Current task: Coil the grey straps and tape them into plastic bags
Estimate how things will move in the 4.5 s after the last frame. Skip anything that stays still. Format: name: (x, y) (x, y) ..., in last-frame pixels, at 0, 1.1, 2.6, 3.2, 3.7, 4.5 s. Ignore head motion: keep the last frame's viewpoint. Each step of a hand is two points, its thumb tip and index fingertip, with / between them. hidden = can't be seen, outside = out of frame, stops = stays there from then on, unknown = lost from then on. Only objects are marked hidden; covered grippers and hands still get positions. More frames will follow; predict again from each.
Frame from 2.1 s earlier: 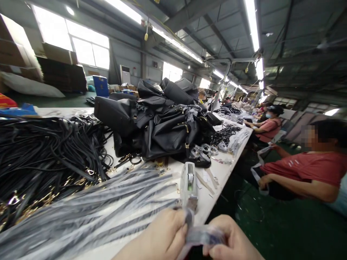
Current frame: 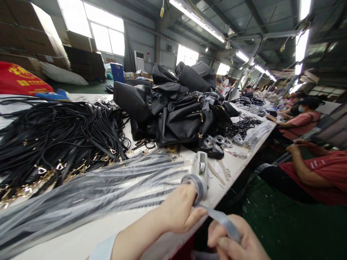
grey plastic-sleeved strap with gold clasps: (202, 200) (202, 232) (194, 194) (177, 181) (205, 201) (209, 216)
left hand: (206, 209)/(201, 201) (198, 235)/(182, 242) (184, 175)/(204, 196) (170, 176)/(182, 173) (215, 221)/(201, 205) (200, 203)/(214, 217)

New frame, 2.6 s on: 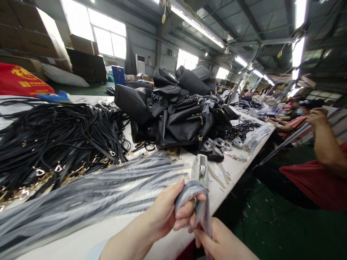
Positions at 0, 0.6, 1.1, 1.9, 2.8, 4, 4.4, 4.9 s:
grey plastic-sleeved strap with gold clasps: (195, 198) (177, 184) (206, 204) (210, 220) (201, 207) (208, 200) (208, 205) (197, 223)
left hand: (185, 178)/(206, 200) (171, 179)/(183, 176) (216, 225)/(202, 209) (202, 207)/(215, 221) (197, 181)/(199, 184) (202, 185)/(203, 189) (203, 192)/(204, 189) (206, 196)/(202, 208)
right hand: (194, 230)/(195, 241) (192, 250)/(186, 254) (237, 208)/(227, 226) (215, 223)/(204, 209) (200, 217)/(197, 208) (215, 208)/(210, 208) (214, 209)/(207, 215) (201, 225)/(198, 231)

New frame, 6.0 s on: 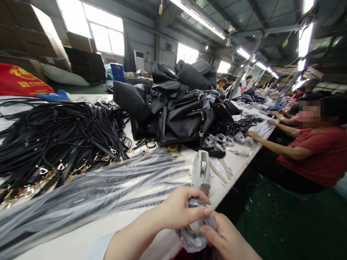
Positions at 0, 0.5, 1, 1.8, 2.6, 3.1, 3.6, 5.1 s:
grey plastic-sleeved strap with gold clasps: (196, 226) (197, 225) (197, 208) (193, 198) (189, 188) (191, 189) (197, 205) (204, 219)
small white paper strip: hidden hidden (223, 164) (218, 156) (204, 205) (203, 206) (204, 206) (209, 198)
left hand: (211, 213)/(211, 208) (211, 214)/(211, 207) (204, 194)/(204, 191) (198, 186)/(199, 183) (191, 176)/(191, 171) (195, 180)/(194, 174) (202, 188)/(203, 188) (206, 206)/(202, 201)
right hand: (199, 225)/(193, 220) (199, 223)/(193, 218) (220, 174)/(219, 172) (224, 164)/(222, 165) (214, 213)/(222, 227) (215, 219)/(221, 236) (204, 204)/(208, 214) (206, 203)/(203, 205)

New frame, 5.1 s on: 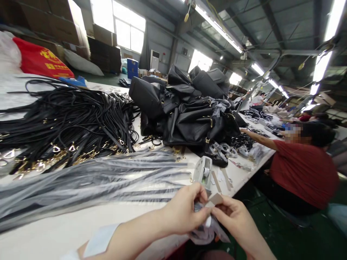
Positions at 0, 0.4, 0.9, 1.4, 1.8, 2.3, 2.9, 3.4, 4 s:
grey plastic-sleeved strap with gold clasps: (206, 223) (200, 213) (196, 197) (197, 192) (199, 190) (199, 195) (202, 196) (211, 204) (209, 223)
small white paper strip: (213, 203) (205, 209) (200, 194) (199, 189) (199, 187) (203, 194) (202, 189) (210, 203) (206, 208)
left hand: (210, 210)/(206, 204) (207, 216)/(209, 211) (201, 189)/(205, 187) (199, 183)/(201, 180) (198, 182)/(200, 180) (200, 190)/(204, 183) (205, 193)/(206, 185) (210, 202)/(216, 196) (210, 202)/(210, 197)
right hand: (209, 207)/(205, 209) (212, 213)/(202, 206) (220, 185)/(216, 183) (208, 184)/(207, 187) (207, 197)/(206, 203) (213, 206)/(212, 215) (204, 201)/(204, 212) (202, 197)/(201, 209) (208, 215)/(203, 218)

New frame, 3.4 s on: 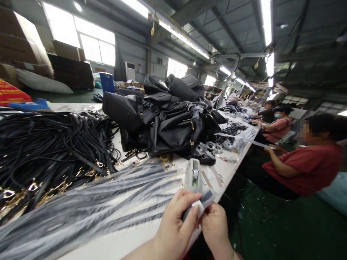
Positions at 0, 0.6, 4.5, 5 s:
grey plastic-sleeved strap with gold clasps: (200, 208) (202, 228) hidden hidden
right hand: (191, 203)/(193, 216) (201, 219)/(198, 224) (212, 187)/(216, 190) unknown

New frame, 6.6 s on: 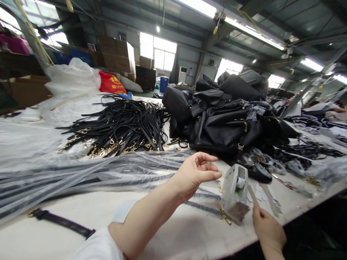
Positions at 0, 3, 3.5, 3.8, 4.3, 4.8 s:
grey plastic-sleeved strap with gold clasps: (149, 188) hidden hidden (200, 256) outside outside

